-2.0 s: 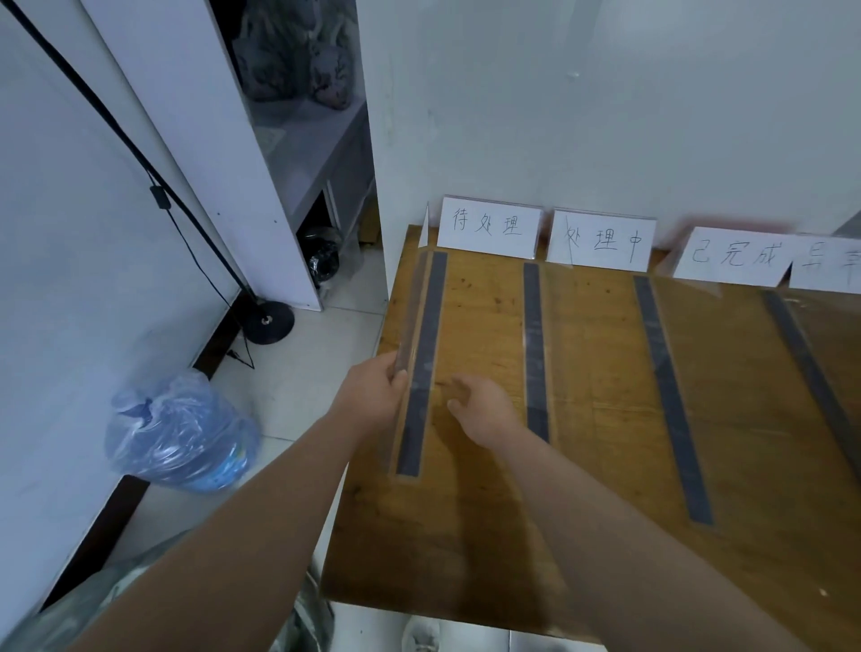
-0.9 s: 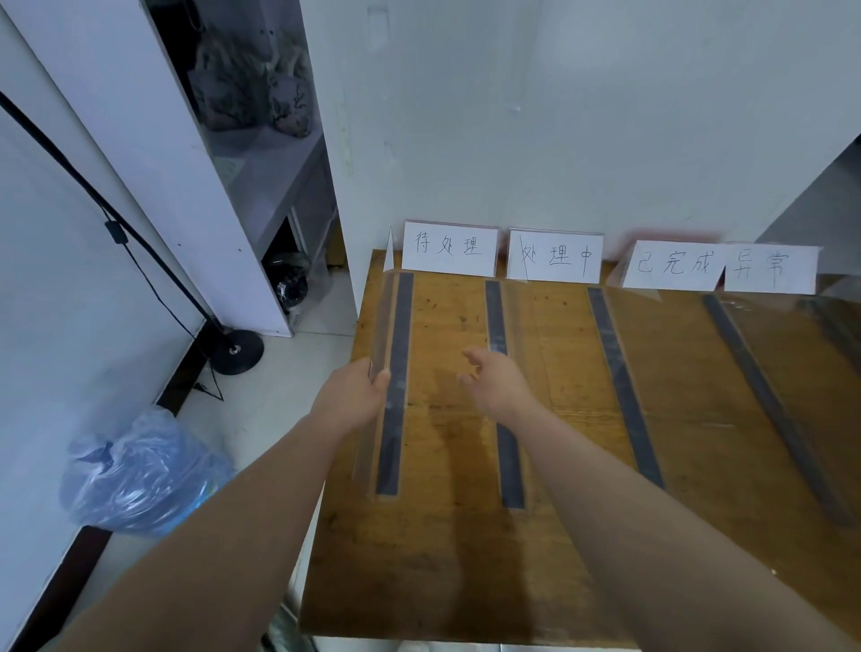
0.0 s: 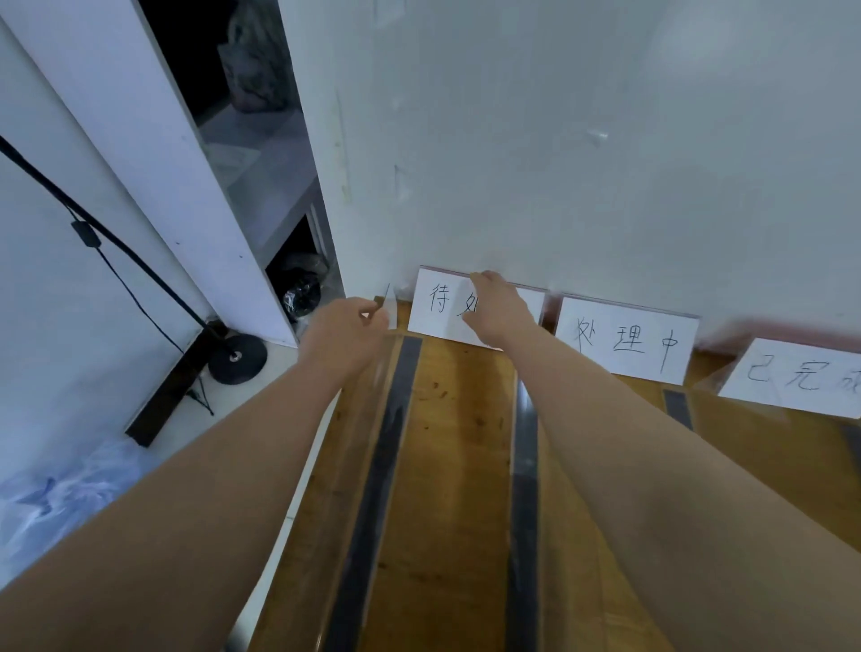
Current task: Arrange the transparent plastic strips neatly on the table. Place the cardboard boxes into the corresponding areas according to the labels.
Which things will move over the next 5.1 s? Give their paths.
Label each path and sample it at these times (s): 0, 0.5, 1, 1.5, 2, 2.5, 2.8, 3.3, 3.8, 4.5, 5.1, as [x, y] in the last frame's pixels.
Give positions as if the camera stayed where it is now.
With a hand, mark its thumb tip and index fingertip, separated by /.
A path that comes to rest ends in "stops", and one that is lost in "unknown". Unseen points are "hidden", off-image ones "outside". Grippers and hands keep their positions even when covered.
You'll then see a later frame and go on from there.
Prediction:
transparent plastic strip: [355, 433] [358, 433] [361, 436] [366, 430] [361, 441] [348, 464] stops
left hand: [382, 303]/[375, 304] [373, 309]/[375, 308] [380, 321]/[365, 341] [384, 320]/[381, 337] [392, 327]/[369, 329] [413, 307]/[388, 290] [549, 361]/[536, 301] unknown
right hand: [469, 311]/[475, 281] [455, 316]/[446, 286] [436, 298]/[410, 293] [439, 304]/[411, 295] [436, 304]/[420, 285] [498, 307]/[498, 266] [691, 369]/[695, 308] unknown

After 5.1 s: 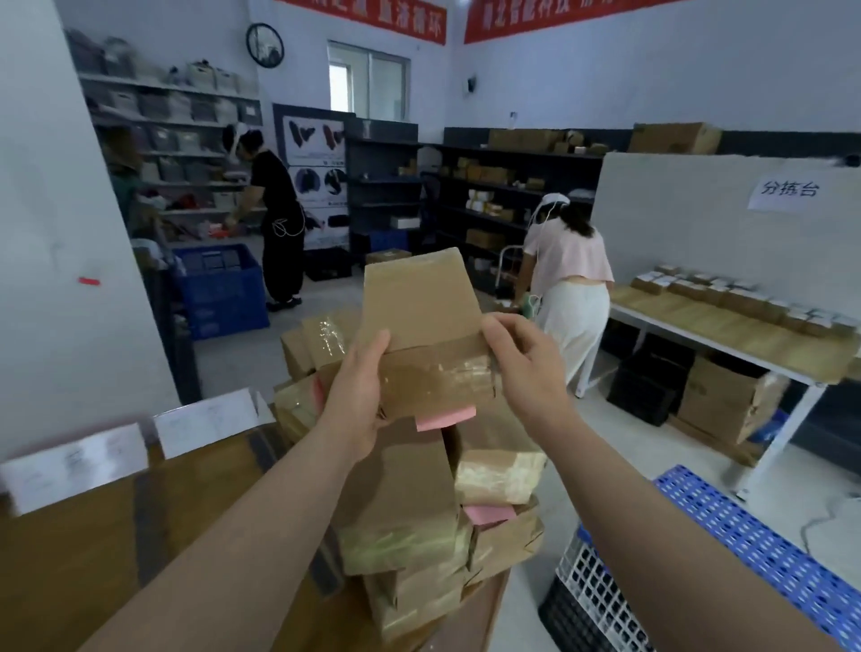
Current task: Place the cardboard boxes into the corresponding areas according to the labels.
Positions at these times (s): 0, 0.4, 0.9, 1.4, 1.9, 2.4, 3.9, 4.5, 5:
cardboard box with white label and pink note: [424, 336] [305, 365] [55, 462] outside outside outside outside outside outside
left hand: [387, 329]/[390, 325] [229, 413]/[258, 399] outside/[54, 513] outside outside outside outside outside outside
right hand: [488, 321]/[477, 320] [381, 358]/[350, 376] [105, 442]/[90, 429] outside outside outside outside outside outside

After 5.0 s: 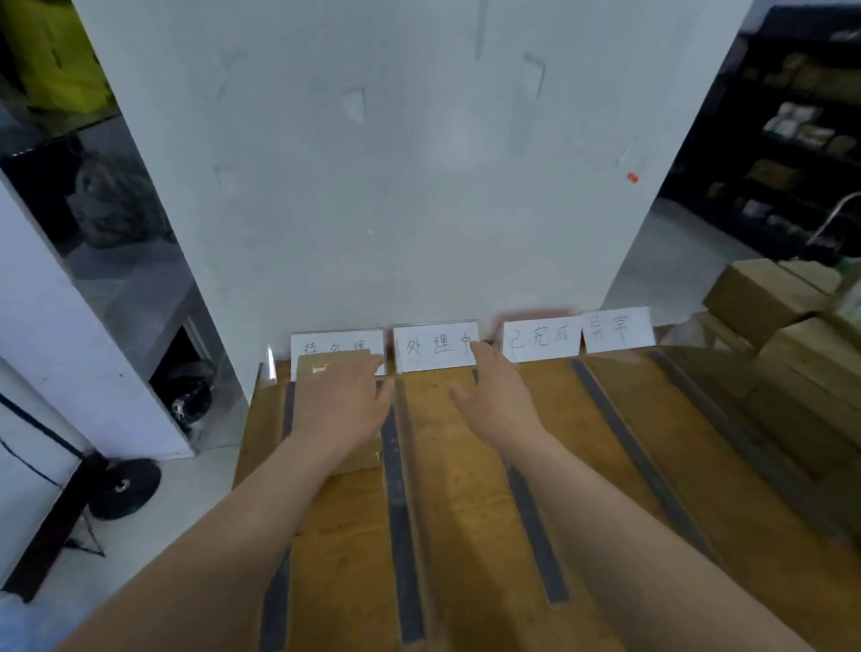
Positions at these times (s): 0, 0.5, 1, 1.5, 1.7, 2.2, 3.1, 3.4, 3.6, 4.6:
cardboard box with yellowish label and pink note: outside outside outside outside outside outside outside outside outside [377, 605]
left hand: [391, 371]/[386, 351] [728, 409]/[700, 372] outside outside outside outside outside outside outside/[858, 441] [329, 631]/[332, 614]
right hand: [448, 379]/[467, 342] [812, 448]/[827, 404] outside outside outside outside outside outside outside [411, 560]/[400, 575]

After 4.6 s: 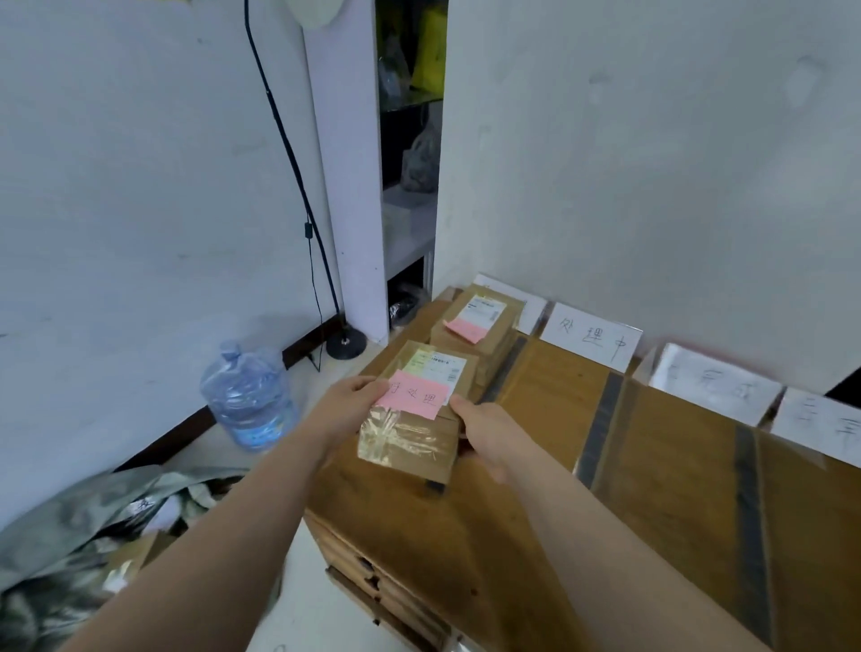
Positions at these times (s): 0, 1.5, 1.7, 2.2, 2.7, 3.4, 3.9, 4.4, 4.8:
cardboard box with yellowish label and pink note: [418, 410] [433, 395] [435, 386] stops
left hand: [386, 381]/[393, 385] [401, 377]/[396, 359] [415, 363]/[422, 348] [615, 439]/[630, 400] outside outside unknown
right hand: [449, 393]/[441, 410] [440, 391]/[449, 387] [449, 377]/[471, 359] [694, 505]/[746, 476] unknown

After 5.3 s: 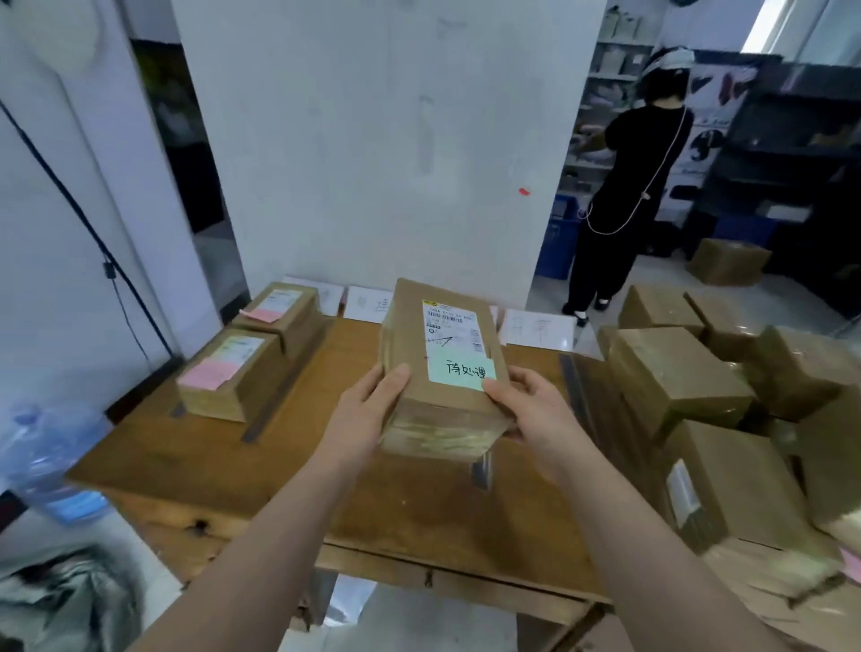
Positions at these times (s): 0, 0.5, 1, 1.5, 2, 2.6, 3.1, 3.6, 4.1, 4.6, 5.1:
cardboard box with green note: [443, 372] [222, 384] [160, 439] [183, 454] [199, 442] [197, 437] [194, 429] stops
taped cardboard box with scribbled label and pink note: [834, 464] [834, 464] [834, 464] [834, 464] [834, 464] [834, 464] [834, 464] [834, 464] [834, 464] outside outside
left hand: [404, 362]/[406, 357] [133, 377]/[140, 384] [69, 427]/[83, 437] [95, 437]/[113, 438] [111, 434]/[134, 426] [109, 420]/[125, 412] [208, 375]/[228, 350] [526, 434]/[533, 397] [799, 448]/[776, 410] outside/[850, 431] outside
right hand: [485, 379]/[493, 367] [220, 382]/[250, 378] [144, 433]/[177, 429] [155, 462]/[175, 455] [159, 455]/[188, 443] [162, 437]/[205, 420] [279, 419]/[317, 395] [637, 503]/[667, 489] outside outside outside

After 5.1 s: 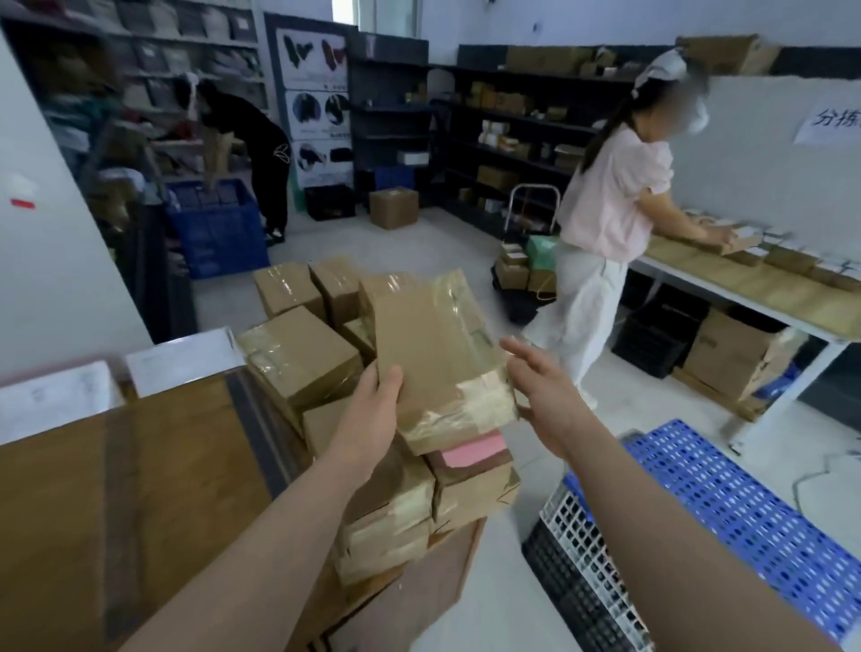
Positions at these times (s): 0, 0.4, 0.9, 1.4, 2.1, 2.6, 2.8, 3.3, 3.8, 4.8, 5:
taped cardboard box with scribbled label and pink note: [441, 360] [361, 363] [147, 396] outside outside outside outside outside outside hidden hidden
left hand: [391, 359]/[394, 351] [366, 378]/[335, 370] [15, 493]/[75, 455] outside outside outside outside outside outside outside [113, 497]/[141, 450]
right hand: [501, 361]/[494, 349] [397, 368]/[396, 349] [185, 419]/[213, 385] outside outside outside outside outside outside [37, 485]/[90, 432] [247, 486]/[278, 439]

